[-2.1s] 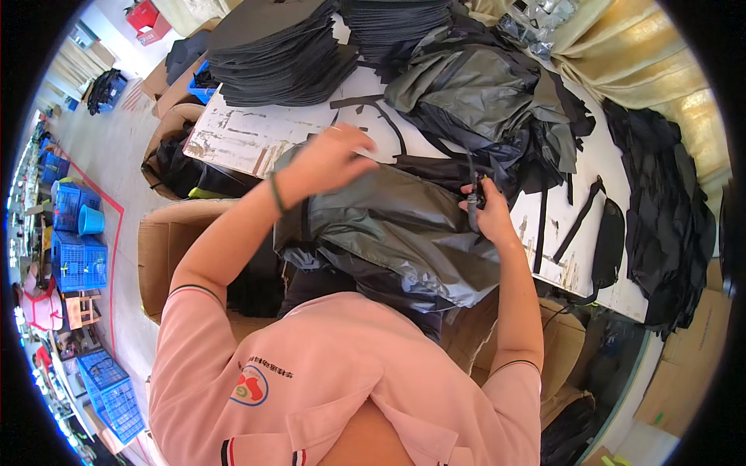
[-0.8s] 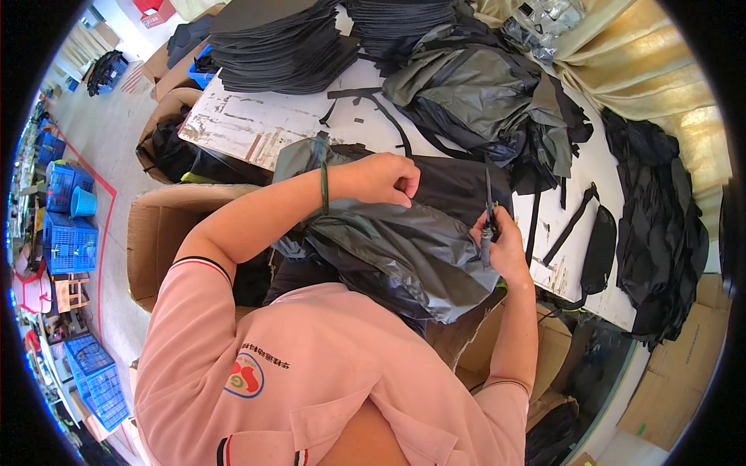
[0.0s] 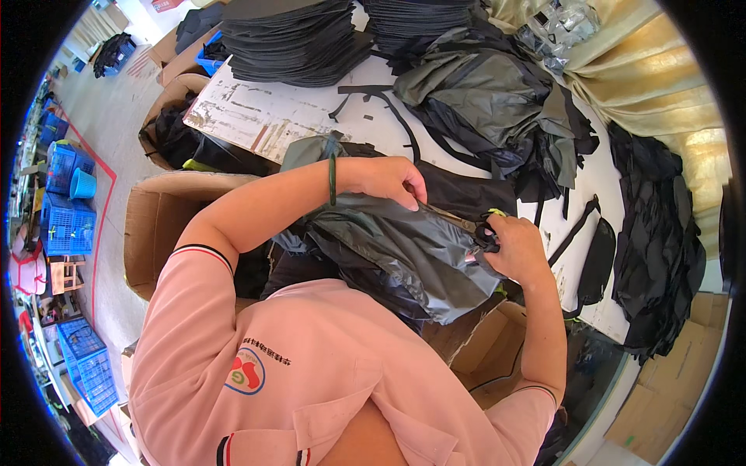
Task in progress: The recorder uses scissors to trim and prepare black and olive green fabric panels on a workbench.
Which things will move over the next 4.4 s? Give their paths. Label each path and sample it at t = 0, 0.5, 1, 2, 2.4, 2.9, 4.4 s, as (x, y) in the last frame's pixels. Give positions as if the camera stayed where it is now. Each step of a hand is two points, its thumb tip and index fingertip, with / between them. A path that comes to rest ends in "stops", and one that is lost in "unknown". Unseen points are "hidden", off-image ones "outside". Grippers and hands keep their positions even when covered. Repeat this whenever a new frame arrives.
black-handled scissors: (469, 226) (466, 227) (465, 228) (480, 226) (463, 206) (398, 181) (445, 282)
olive and black fabric panel: (394, 231) (395, 233) (396, 231) (392, 225) (389, 224) (381, 230) (377, 195)
left hand: (414, 211)/(420, 207) (416, 211)/(421, 207) (417, 210)/(422, 206) (338, 166)/(341, 153) (333, 170)/(335, 160) (344, 180)/(349, 171) (252, 159)/(248, 161)
right hand: (486, 253)/(497, 235) (487, 251)/(493, 233) (481, 255)/(488, 238) (487, 245)/(488, 232) (467, 226)/(475, 210) (404, 222)/(429, 188) (440, 297)/(448, 274)

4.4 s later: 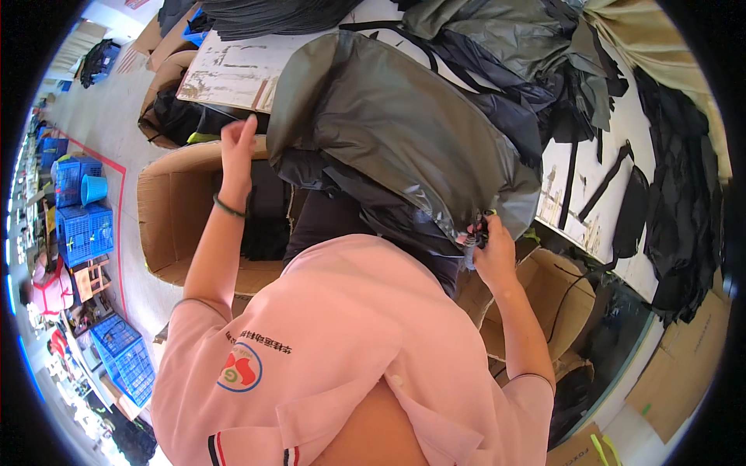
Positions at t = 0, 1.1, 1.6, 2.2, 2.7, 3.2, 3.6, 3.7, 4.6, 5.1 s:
black-handled scissors: (479, 231) (551, 81) (552, 83) (607, 187) (526, 212) (542, 179) (591, 211) (586, 201) (513, 154) (516, 155)
olive and black fabric panel: (399, 140) (161, 112) (175, 112) stops
olive and black fabric panel: (501, 41) (501, 41) (511, 30) (489, 65) (405, 164) (415, 162) (429, 166) (429, 166) (392, 161) (392, 163)
left hand: (256, 118)/(252, 122) (107, 64)/(97, 78) (398, 37)/(398, 42) (327, 35)/(333, 32) (305, 149)/(303, 142) (353, 137)/(352, 119) (312, 138)/(306, 121) (311, 139)/(305, 122) (291, 133)/(292, 127) (311, 128)/(306, 112)
right hand: (475, 247)/(482, 222) (541, 83)/(557, 92) (537, 78)/(555, 87) (567, 176)/(585, 180) (500, 222)/(517, 215) (529, 189)/(543, 177) (581, 210)/(589, 210) (573, 201)/(582, 192) (513, 170)/(514, 152) (516, 173)/(517, 152)

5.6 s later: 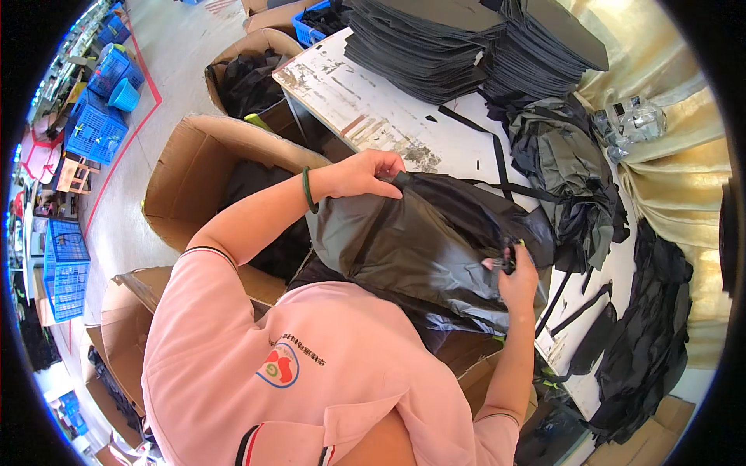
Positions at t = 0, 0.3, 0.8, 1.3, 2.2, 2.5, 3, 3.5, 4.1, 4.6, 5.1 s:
black-handled scissors: (506, 254) (452, 221) (466, 228) (455, 221) (509, 292) (501, 298) (496, 297) (492, 255) (471, 233) (501, 276) (482, 302)
olive and black fabric panel: (425, 245) (420, 250) (421, 253) (425, 255) (444, 217) (436, 220) (433, 212) (442, 224) (443, 234) (447, 229) (439, 228)
left hand: (400, 197)/(399, 184) (404, 205)/(406, 193) (412, 206)/(410, 195) (416, 210)/(416, 200) (443, 130)/(443, 120) (416, 141)/(421, 126) (337, 205)/(352, 203) (405, 206)/(410, 198) (420, 218)/(424, 211) (397, 199)/(401, 193) (363, 169)/(368, 163)
right hand: (497, 267)/(511, 250) (452, 254)/(477, 228) (472, 258)/(487, 234) (453, 253)/(482, 228) (491, 298)/(512, 295) (486, 307)/(505, 303) (493, 309)/(500, 296) (497, 275)/(511, 255) (483, 259)/(502, 235) (489, 291)/(506, 281) (475, 314)/(490, 306)

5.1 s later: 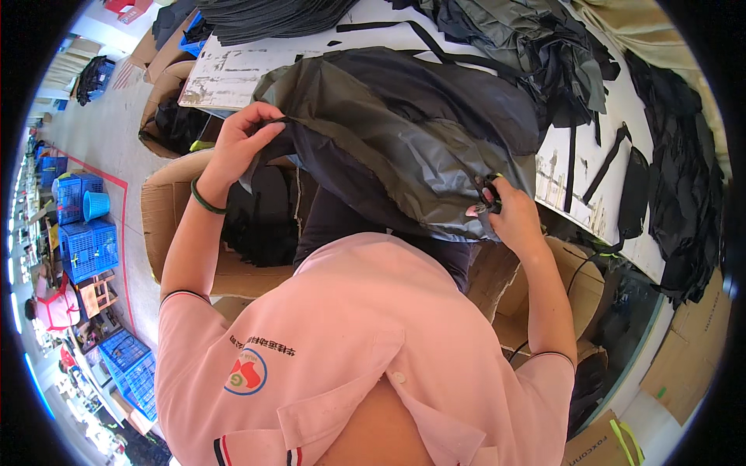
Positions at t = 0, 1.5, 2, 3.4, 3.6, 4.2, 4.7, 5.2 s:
black-handled scissors: (486, 196) (474, 206) (479, 212) (500, 155) (509, 161) (558, 160) (530, 179) (521, 175)
olive and black fabric panel: (402, 140) (385, 131) (386, 134) (174, 103) stops
olive and black fabric panel: (530, 41) (530, 41) (530, 41) (554, 9) (551, 17) (464, 171) (403, 175) (413, 153)
left hand: (280, 129)/(282, 121) (419, 204)/(414, 198) (419, 208)/(414, 202) (461, 17)/outside (482, 19)/(479, 7) (350, 170)/(338, 153) (362, 129)/(370, 104) (341, 102)/(336, 92)
right hand: (485, 212)/(496, 197) (499, 233)/(504, 202) (499, 239)/(507, 217) (490, 171)/(503, 160) (499, 178)/(513, 169) (533, 148)/(546, 152) (514, 185)/(533, 182) (506, 182)/(521, 176)

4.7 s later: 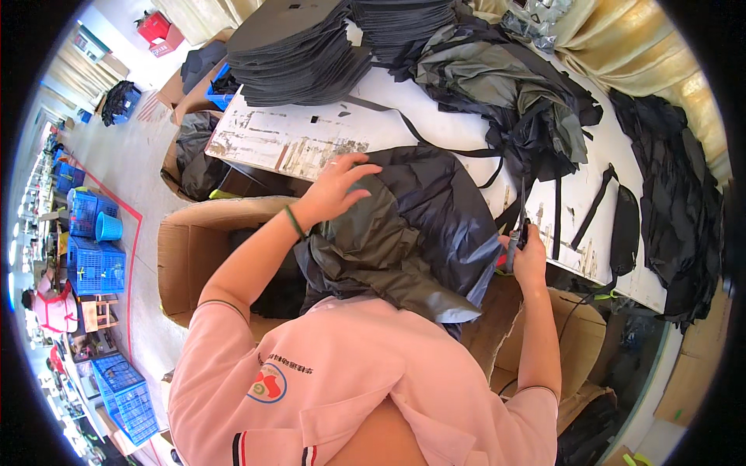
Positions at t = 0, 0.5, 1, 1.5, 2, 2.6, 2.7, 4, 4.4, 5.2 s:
black-handled scissors: (518, 232) (509, 229) (471, 244) (580, 238) (478, 208) (501, 232) (506, 241) (499, 221) (518, 229) (528, 212)
olive and black fabric panel: (399, 233) (405, 214) (385, 207) (429, 214) (425, 217) (409, 220) (410, 222) (414, 222) (402, 225) (380, 212)
left hand: (366, 194)/(373, 172) (348, 169)/(344, 160) (314, 151)/(307, 147) (348, 171)/(342, 162) (423, 205)/(420, 189) (459, 229)/(461, 225) unknown
right hand: (503, 239)/(521, 234) (496, 237)/(510, 231) (449, 244)/(465, 244) (563, 235)/(577, 237) (483, 228)/(488, 208) (497, 256)/(520, 235) (503, 265)/(526, 242) (491, 239)/(496, 226) (508, 239)/(517, 228) (521, 224)/(525, 210)

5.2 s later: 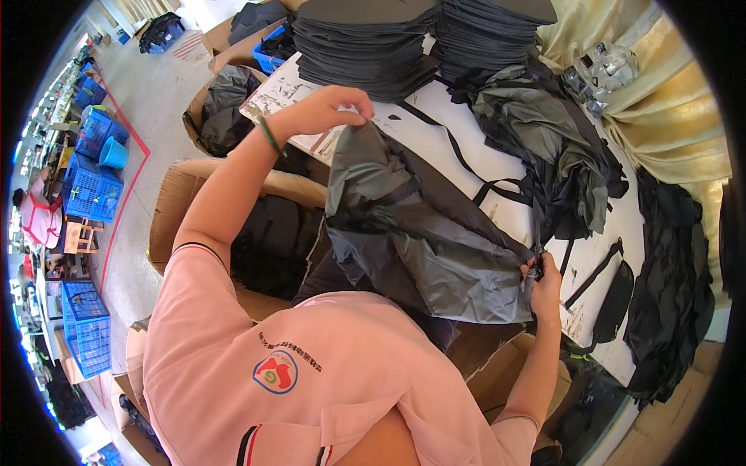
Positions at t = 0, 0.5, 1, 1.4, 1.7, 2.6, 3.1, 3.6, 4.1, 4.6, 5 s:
black-handled scissors: (537, 264) (527, 256) (525, 255) (522, 253) (488, 229) (480, 226) (494, 281) (485, 295) (483, 292) (574, 231) (604, 185)
olive and black fabric panel: (420, 233) (426, 232) (428, 244) (424, 251) (424, 251) (423, 252) (418, 185) (425, 195) (428, 185) (257, 114) (217, 105)
left hand: (363, 129)/(365, 124) (420, 174)/(437, 163) (437, 177)/(436, 170) (405, 201)/(410, 184) (412, 206)/(412, 188) (417, 215)/(417, 194) (430, 96)/(426, 82) (425, 164)/(427, 150) (422, 261)/(446, 255) (191, 55)/(198, 51) (173, 49)/(177, 34)
right hand: (528, 273)/(536, 262) (525, 272)/(530, 257) (523, 270)/(527, 261) (518, 268)/(526, 254) (486, 252)/(507, 233) (487, 251)/(500, 235) (480, 293)/(497, 283) (473, 304)/(487, 293) (482, 307)/(487, 291) (562, 227)/(579, 227) (596, 193)/(607, 193)

